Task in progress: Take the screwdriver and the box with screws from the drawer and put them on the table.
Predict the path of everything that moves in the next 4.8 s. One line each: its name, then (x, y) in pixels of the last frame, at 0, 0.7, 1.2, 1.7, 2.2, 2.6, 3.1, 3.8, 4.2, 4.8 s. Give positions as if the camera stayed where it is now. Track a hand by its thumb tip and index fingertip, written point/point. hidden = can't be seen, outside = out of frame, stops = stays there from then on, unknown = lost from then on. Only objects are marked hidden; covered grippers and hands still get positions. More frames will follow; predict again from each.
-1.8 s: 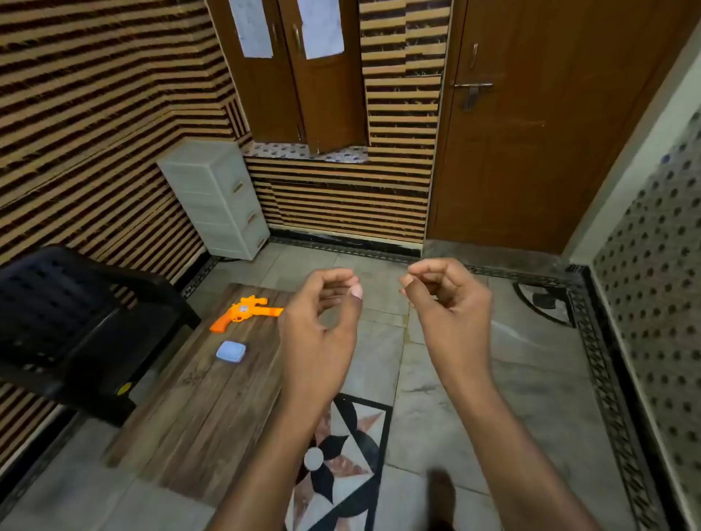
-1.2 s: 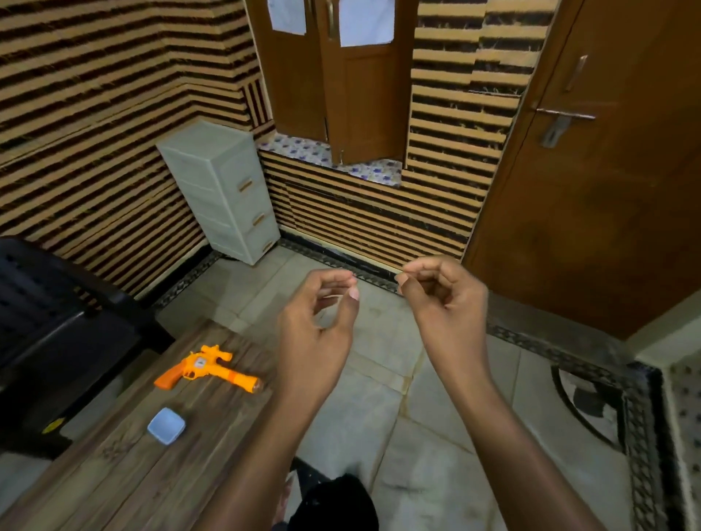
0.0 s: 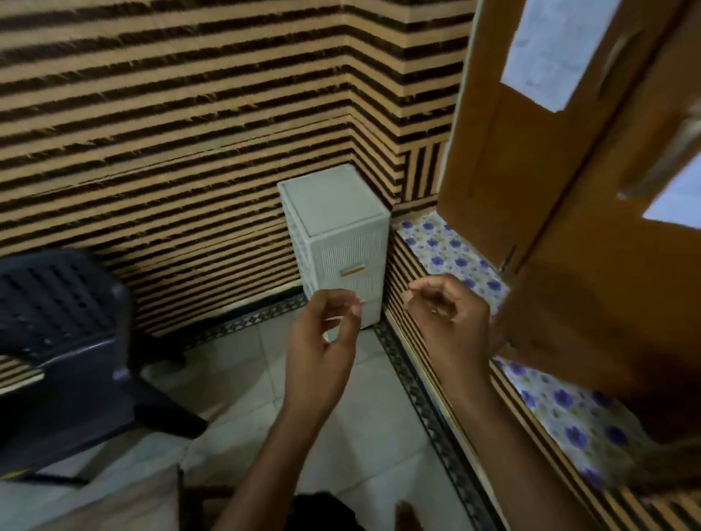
ribbed grey drawer flap with orange handle: (350, 254) (350, 254) (350, 254) (356, 262) (361, 268) (364, 252) (349, 245) stops
left hand: (353, 306)/(358, 301) (326, 226)/(319, 219) (331, 238)/(324, 226) (326, 235)/(325, 229) (328, 234)/(326, 227) (324, 234)/(322, 226) (324, 232)/(328, 225) (347, 265)/(342, 259) unknown
right hand: (411, 296)/(410, 291) (352, 237)/(351, 235) (352, 275)/(354, 270) (357, 282)/(356, 273) (379, 301)/(373, 292) (386, 275)/(375, 264) (360, 239)/(360, 237) (368, 263)/(378, 263) unknown

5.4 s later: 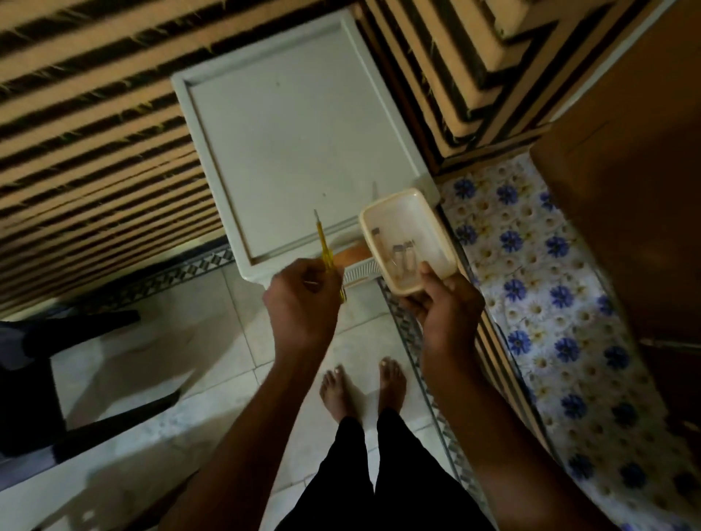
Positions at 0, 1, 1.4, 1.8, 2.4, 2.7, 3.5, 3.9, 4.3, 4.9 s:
ribbed grey drawer flap with orange handle: (349, 253) (346, 255) (360, 272) (370, 289) (357, 251) (356, 250) (337, 261) stops
yellow screwdriver: (326, 252) (286, 185) (286, 185) (286, 185) (286, 185) (286, 185) (286, 185) (284, 183) (240, 241) outside
cream plastic box with clear lid: (407, 242) (354, 154) (354, 154) (354, 154) (354, 154) (354, 154) (353, 154) (343, 159) (296, 209) outside
left hand: (337, 265)/(333, 272) (292, 242)/(274, 220) (295, 264)/(276, 226) (294, 266)/(273, 227) (273, 267)/(262, 227) (271, 268)/(265, 227) (284, 197)/(263, 195) (279, 194)/(273, 195) (245, 263)/(242, 258) outside
right hand: (421, 270)/(422, 265) (357, 263)/(356, 245) (386, 306)/(375, 295) (399, 367)/(391, 341) (335, 277)/(370, 261) (322, 275)/(375, 251) (359, 162)/(392, 163) (347, 166)/(373, 172) (307, 222)/(326, 206) outside

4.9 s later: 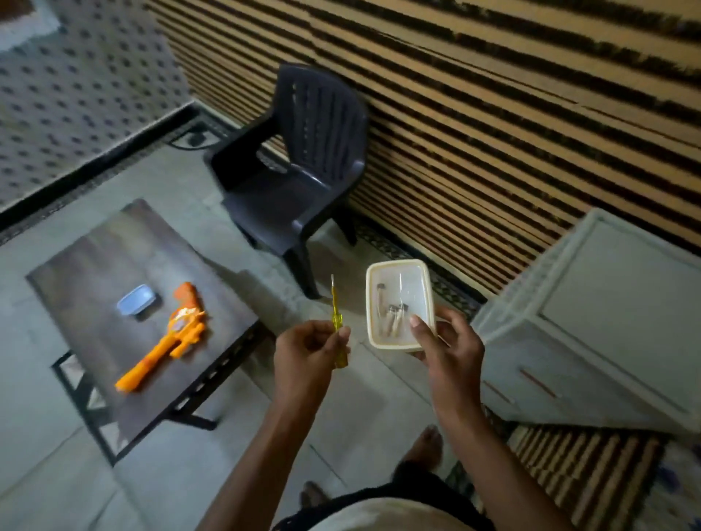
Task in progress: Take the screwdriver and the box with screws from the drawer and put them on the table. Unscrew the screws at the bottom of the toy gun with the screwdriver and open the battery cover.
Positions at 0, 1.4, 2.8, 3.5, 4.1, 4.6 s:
yellow screwdriver: (337, 321) outside (48, 252) (99, 252) (95, 257) (95, 257)
cream plastic box with clear lid: (400, 304) outside (64, 264) (109, 273) stops
left hand: (344, 330)/(345, 334) outside (38, 259)/(33, 254) (91, 257)/(88, 253) (61, 243)/(61, 240) outside
right hand: (413, 321)/(423, 311) outside (57, 273)/(56, 270) (99, 280)/(107, 281) (70, 278)/(80, 290) outside

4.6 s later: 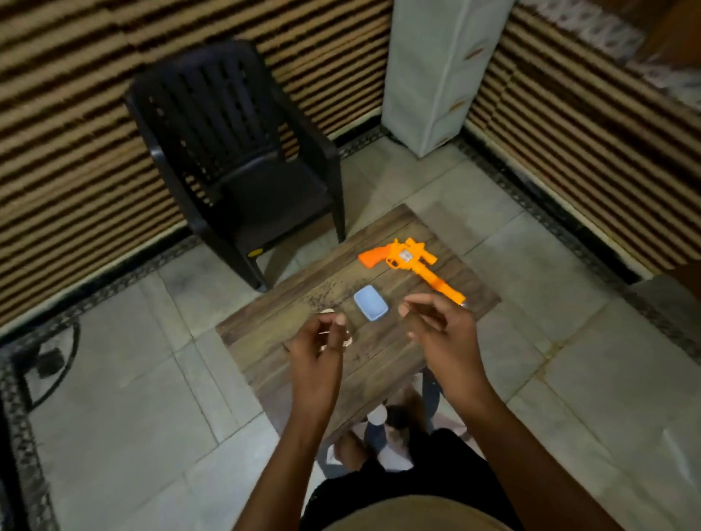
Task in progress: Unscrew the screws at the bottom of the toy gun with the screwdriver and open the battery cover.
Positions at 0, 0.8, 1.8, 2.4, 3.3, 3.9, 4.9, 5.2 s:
left hand: (337, 318)/(348, 323) outside outside outside (366, 17)/(366, 16) (402, 92)/(397, 93) (399, 318)/(398, 319) (407, 317)/(407, 319)
right hand: (403, 310)/(405, 304) outside outside outside outside (355, 70)/(354, 72) (379, 337)/(381, 337) (392, 334)/(393, 335)

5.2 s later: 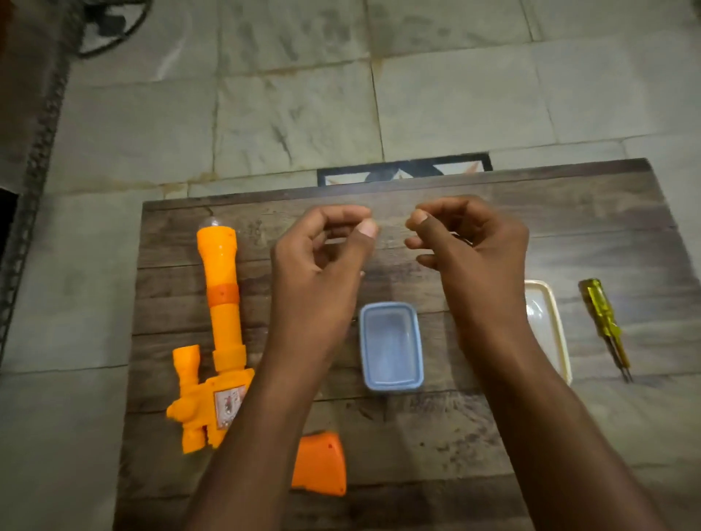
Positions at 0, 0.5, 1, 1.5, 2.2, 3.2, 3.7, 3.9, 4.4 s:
yellow screwdriver: (606, 324) (606, 324) (609, 326) (613, 327) (617, 337) (334, 391) (332, 389) (337, 382) (330, 390)
orange toy gun: (225, 394) (225, 394) (225, 394) (225, 394) (225, 394) (233, 387) (234, 391) (239, 366) (242, 366)
left hand: (365, 222)/(371, 214) (380, 269)/(386, 261) outside (510, 510)/(485, 443) (495, 493)/(488, 453) (275, 423)/(204, 466) (280, 451)/(262, 425) (282, 418)/(256, 400) (294, 416)/(276, 395)
right hand: (423, 212)/(420, 209) (462, 276)/(458, 271) outside (635, 381)/(634, 342) (658, 394)/(651, 375) (329, 445)/(329, 426) (326, 438)/(340, 396) (326, 441)/(335, 396) (331, 447)/(334, 416)

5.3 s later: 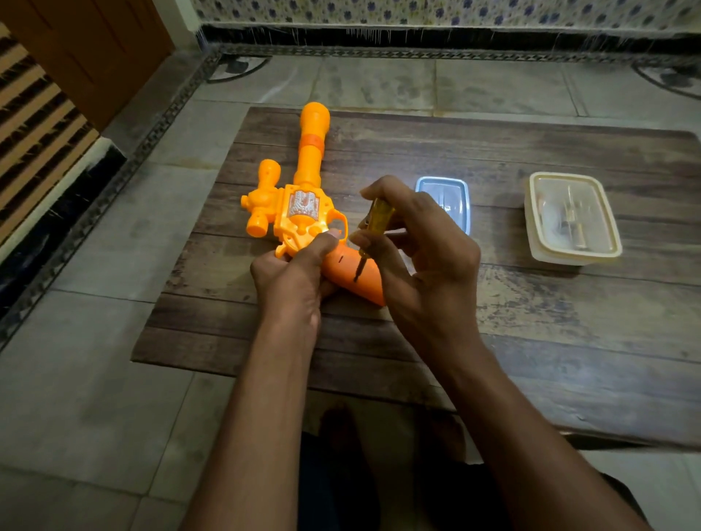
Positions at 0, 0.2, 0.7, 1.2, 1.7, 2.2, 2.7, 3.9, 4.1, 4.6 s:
yellow screwdriver: (372, 228) (372, 232) (365, 238) (364, 246) (359, 252) (363, 251) (365, 246) (362, 244) (369, 245) (367, 238)
right hand: (367, 230)/(372, 192) (380, 229)/(373, 195) (375, 249)/(358, 207) (376, 234)/(364, 199) (365, 239)/(350, 214) (372, 230)/(360, 202) (379, 229)/(362, 202) (376, 224)/(358, 190) (370, 217)/(369, 192) (373, 221)/(368, 180)

